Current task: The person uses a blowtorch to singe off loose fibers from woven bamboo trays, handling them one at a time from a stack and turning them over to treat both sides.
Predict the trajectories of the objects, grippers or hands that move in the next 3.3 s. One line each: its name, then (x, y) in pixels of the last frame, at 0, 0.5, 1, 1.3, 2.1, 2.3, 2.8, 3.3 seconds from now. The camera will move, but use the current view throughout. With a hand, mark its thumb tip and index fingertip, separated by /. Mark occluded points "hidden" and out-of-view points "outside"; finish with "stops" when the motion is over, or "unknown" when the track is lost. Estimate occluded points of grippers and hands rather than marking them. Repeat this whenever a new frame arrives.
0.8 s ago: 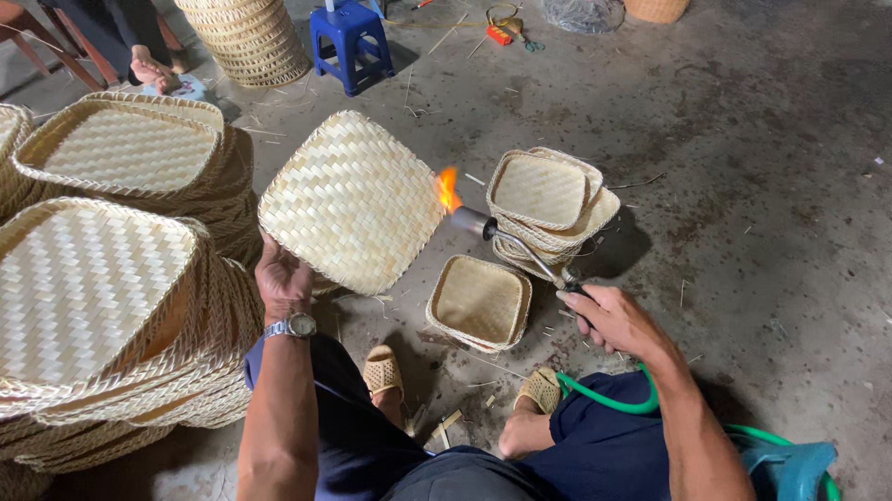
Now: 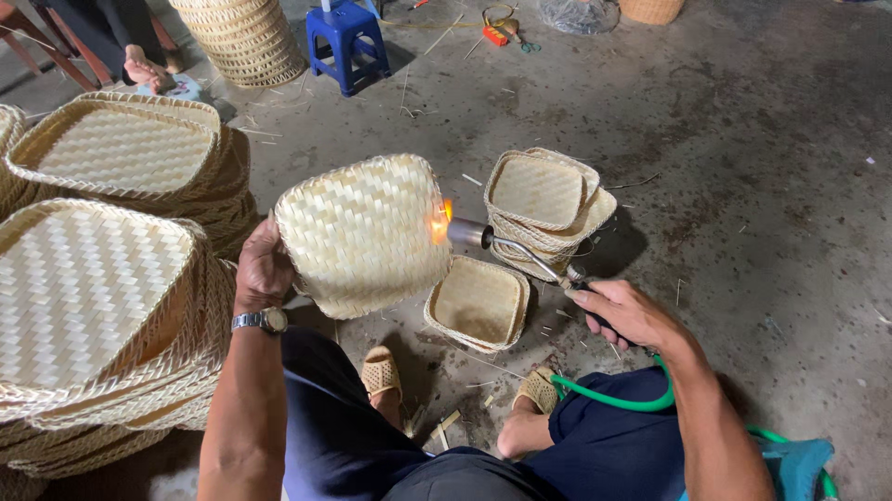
woven bamboo tray: (362, 234) (380, 242) (375, 235) (375, 242) (395, 254) (398, 258) (403, 235) (404, 254)
blowtorch with green hose: (541, 264) (544, 274) (547, 290) (556, 263) (537, 252) (554, 252) (498, 301) (513, 263)
left hand: (275, 222)/(291, 210) (299, 220)/(312, 219) (287, 223)/(299, 227) (290, 220)/(305, 217) (330, 228)/(340, 219) (345, 235)/(352, 228) (339, 235)/(350, 226) (336, 238)/(346, 231)
right hand: (577, 293)/(593, 321) (573, 300)/(588, 326) (579, 311)/(594, 341) (584, 292)/(599, 324) (575, 277)/(586, 305) (571, 276)/(584, 304) (534, 325)/(558, 349) (546, 287)/(562, 312)

